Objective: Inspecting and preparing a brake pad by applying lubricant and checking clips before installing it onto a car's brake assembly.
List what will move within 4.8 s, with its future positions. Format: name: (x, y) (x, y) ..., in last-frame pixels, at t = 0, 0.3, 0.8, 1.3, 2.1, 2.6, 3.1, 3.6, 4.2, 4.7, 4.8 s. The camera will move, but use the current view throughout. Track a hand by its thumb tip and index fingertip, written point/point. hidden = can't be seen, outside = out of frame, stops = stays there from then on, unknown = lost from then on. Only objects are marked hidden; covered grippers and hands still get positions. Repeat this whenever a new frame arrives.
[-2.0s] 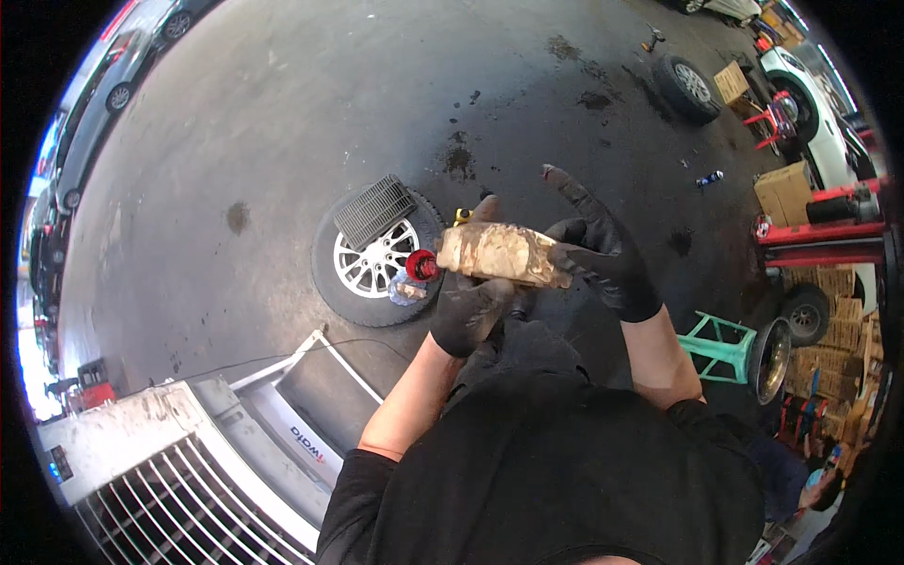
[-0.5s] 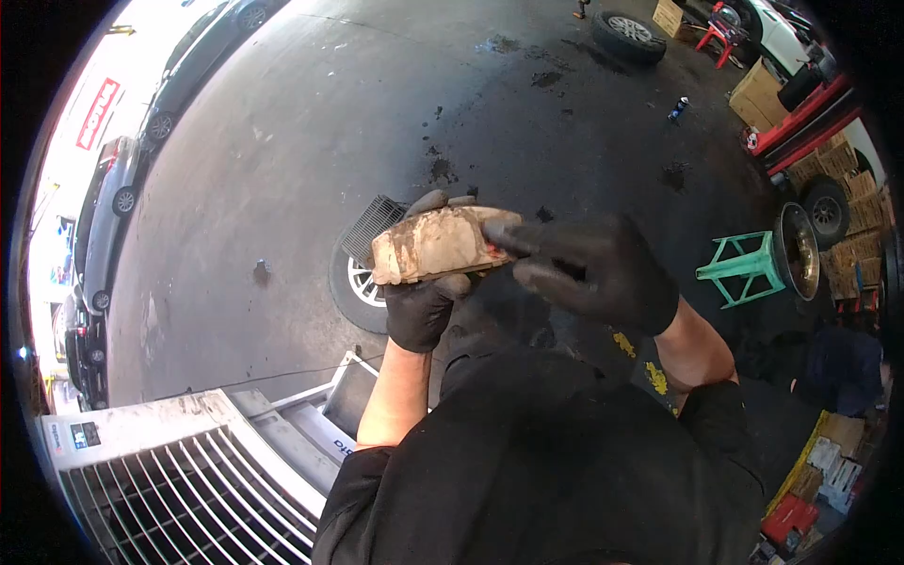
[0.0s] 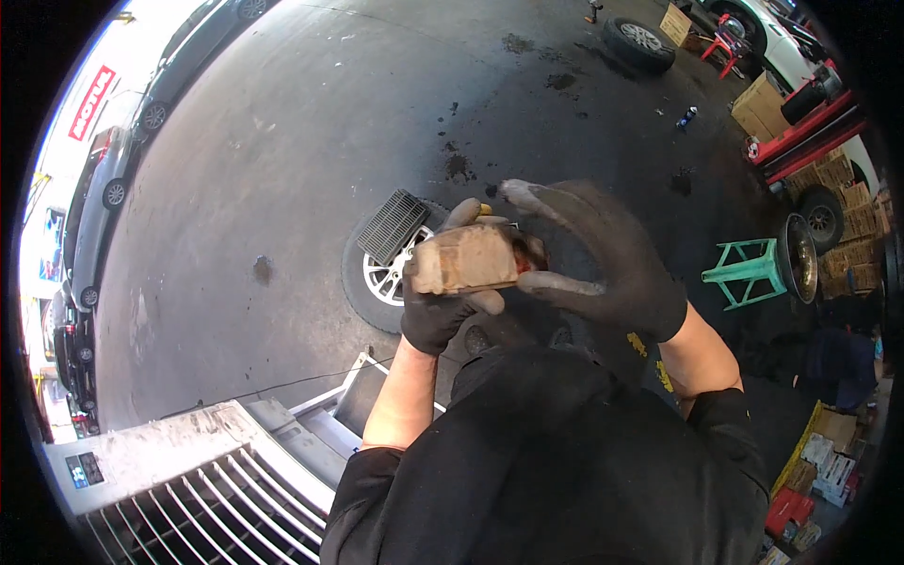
brake pad with red grease: (469, 260) (462, 256) (469, 229) (447, 227) (475, 223) (485, 244) (496, 266) (505, 293) (508, 275) (498, 268) (495, 272)
left hand: (502, 309)/(465, 206) (496, 293)/(459, 215) (520, 241)/(498, 182) (521, 240)/(477, 165) (495, 261)/(445, 168) (510, 290)/(460, 182) (521, 294)/(509, 215) (514, 349)/(525, 258) (524, 329)/(510, 232) (526, 305)/(496, 221) (525, 308)/(493, 224)
right hand: (534, 275)/(520, 193) (494, 280)/(474, 187) (525, 292)/(503, 209) (520, 293)/(501, 225) (574, 252)/(557, 204) (591, 292)/(572, 237) (563, 324)/(532, 262) (592, 287)/(553, 260) (585, 280)/(556, 247) (585, 261)/(550, 222) (586, 257)/(550, 215)

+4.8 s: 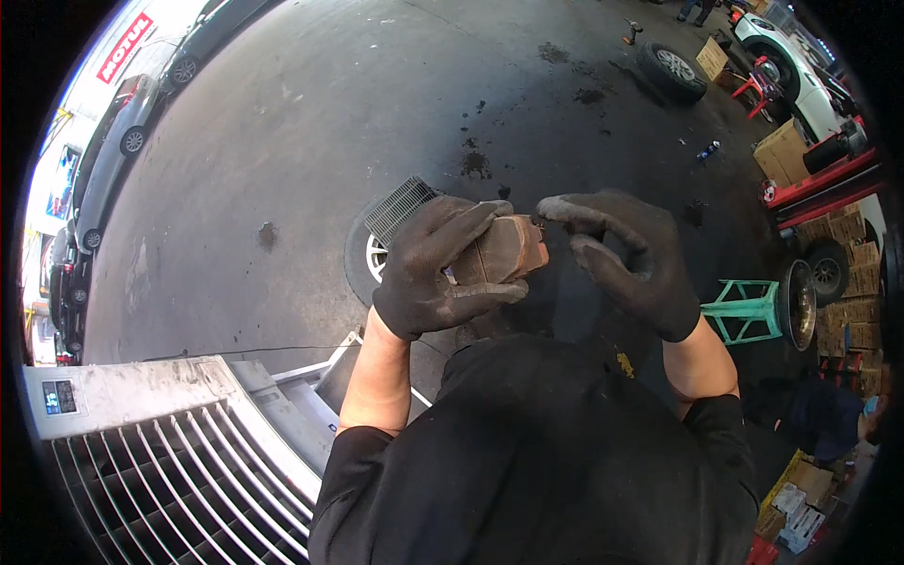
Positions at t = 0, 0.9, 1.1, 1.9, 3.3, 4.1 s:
brake pad with red grease: (497, 251) (453, 216) (427, 206) (401, 236) (430, 313) (428, 327)
left hand: (521, 292)/(502, 204) (477, 237)/(446, 187) (457, 231)/(428, 182) (418, 244)/(400, 235) (440, 312)/(425, 314) (440, 327)/(425, 327)
right hand: (587, 248)/(558, 202) (511, 231)/(501, 189) (472, 211)/(467, 183) (466, 220)/(466, 217) (478, 270)/(478, 274) (457, 276)/(457, 278)

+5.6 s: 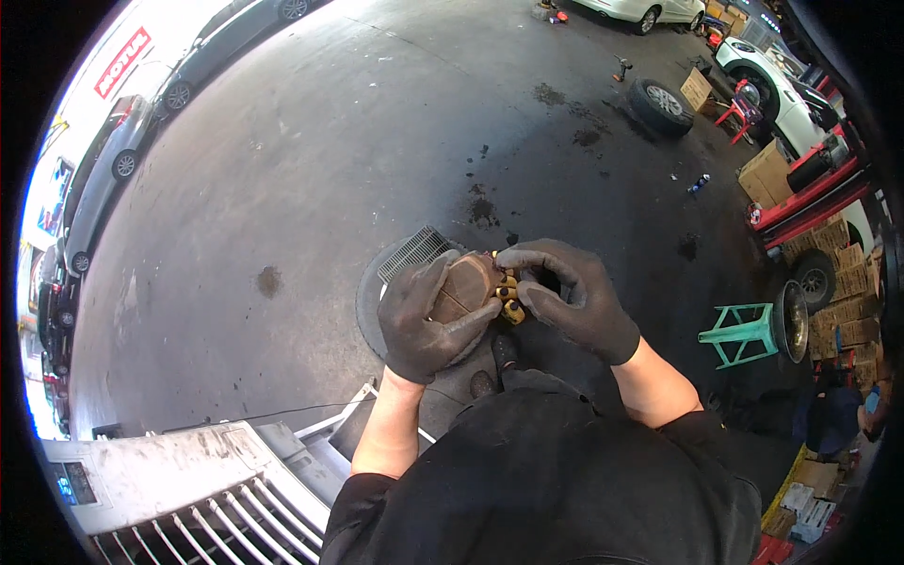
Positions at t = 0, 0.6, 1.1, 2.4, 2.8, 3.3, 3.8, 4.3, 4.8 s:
brake pad with red grease: (465, 287) (454, 296) (458, 312) (434, 253) (451, 266) (446, 264) (441, 259) (444, 253) (446, 267)
left hand: (493, 306)/(457, 257) (489, 319)/(452, 269) (489, 338)/(456, 282) (393, 291)/(409, 218) (444, 315)/(407, 224) (416, 310)/(406, 223) (404, 303)/(408, 220) (398, 292)/(419, 215) (384, 291)/(438, 222)
right hand: (529, 289)/(510, 262) (518, 296)/(497, 276) (514, 290)/(485, 272) (539, 333)/(521, 245) (554, 334)/(544, 243) (554, 320)/(536, 263) (554, 320)/(525, 269) (554, 300)/(539, 254) (551, 305)/(544, 251)

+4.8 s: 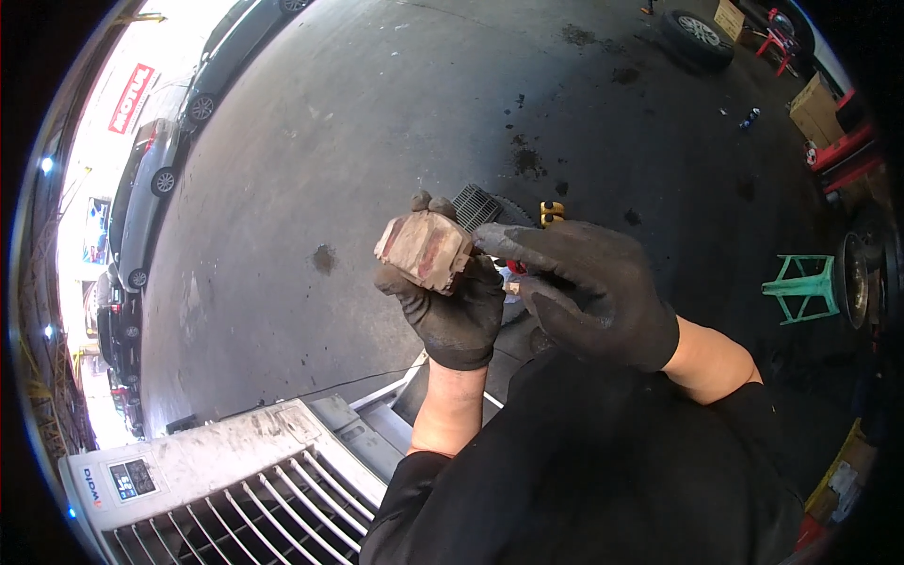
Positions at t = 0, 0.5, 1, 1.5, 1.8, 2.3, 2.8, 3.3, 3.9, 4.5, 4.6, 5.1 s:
brake pad with red grease: (425, 250) (427, 245) (430, 244) (431, 239) (431, 261) (450, 277) (446, 269) (448, 269) (466, 267) (466, 277) (466, 277) (436, 251)
left hand: (360, 285)/(415, 203) (371, 270)/(426, 204) (368, 273)/(425, 204) (392, 287)/(401, 197) (434, 318)/(387, 215) (478, 344)/(432, 236) (463, 322)/(428, 216) (472, 319)/(434, 215) (499, 302)/(457, 217) (504, 306)/(461, 224) (502, 305)/(460, 222) (471, 257)/(437, 231)
right hand: (528, 287)/(500, 230) (550, 281)/(496, 251) (554, 262)/(492, 236) (575, 282)/(536, 250) (572, 269)/(543, 218) (547, 286)/(511, 240) (534, 276)/(501, 240) (524, 274)/(491, 229) (494, 308)/(447, 270) (506, 307)/(460, 275) (511, 310)/(464, 278) (533, 333)/(490, 305)

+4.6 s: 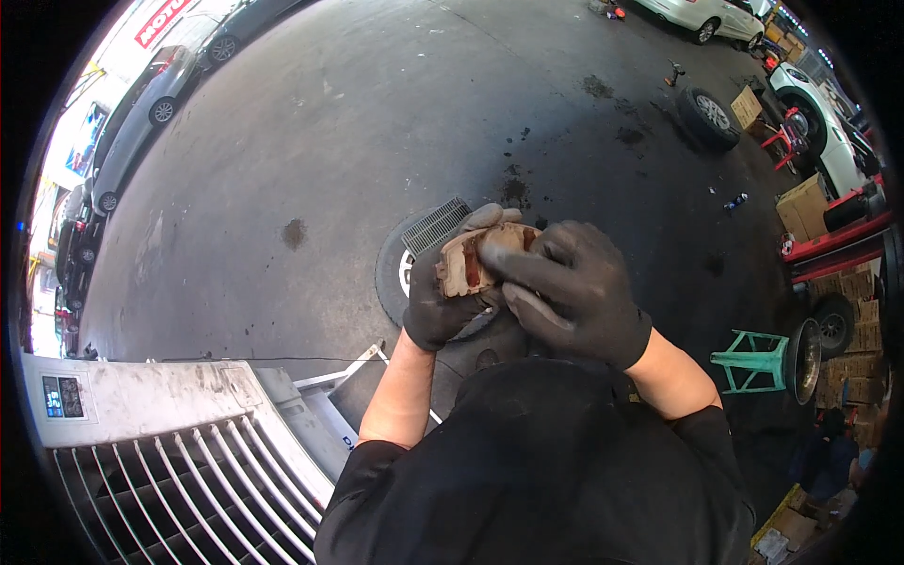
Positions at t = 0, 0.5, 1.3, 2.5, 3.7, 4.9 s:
brake pad with red grease: (483, 258) (456, 231) (399, 279) (449, 389) (451, 371) (458, 278)
brake pad with red grease: (478, 307) (478, 307) (478, 307) (478, 307) (472, 306) (479, 262)
left hand: (512, 291)/(489, 210) (491, 243)/(460, 214) (381, 275)/(402, 274) (439, 391)/(445, 384) (438, 373)/(451, 366) (430, 268)/(467, 252)
right hand: (524, 294)/(497, 252) (544, 315)/(519, 279) (518, 283)/(514, 270) (469, 319)/(471, 317) (479, 318)/(476, 302) (482, 286)/(492, 242)

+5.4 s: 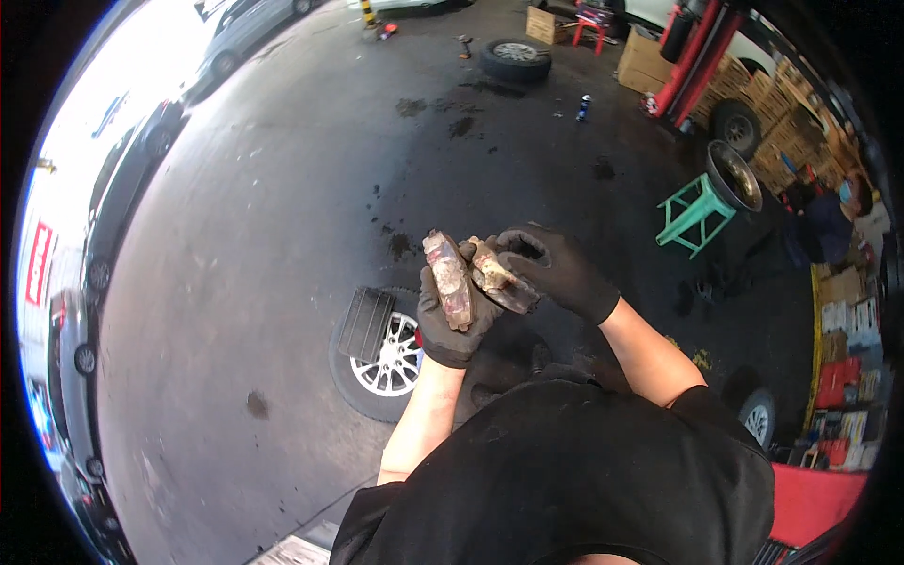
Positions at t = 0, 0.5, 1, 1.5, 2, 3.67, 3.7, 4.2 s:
brake pad with red grease: (448, 280) (439, 276) (477, 288) (517, 233) (509, 198) (637, 133) (640, 132) (650, 93)
brake pad with red grease: (501, 278) (482, 267) (510, 291) (540, 256) (486, 256) hidden hidden hidden
left hand: (419, 269)/(466, 241) (415, 268)/(449, 241) (457, 280)/(488, 263) (519, 231)/(538, 218) (452, 217)/(491, 214) unknown
right hand: (508, 263)/(503, 244) (505, 310)/(496, 305) (525, 282)/(524, 272) (529, 235)/(531, 229) (531, 199)/(519, 194) (632, 134)/(650, 128) (635, 133)/(653, 127) (663, 101)/(663, 82)

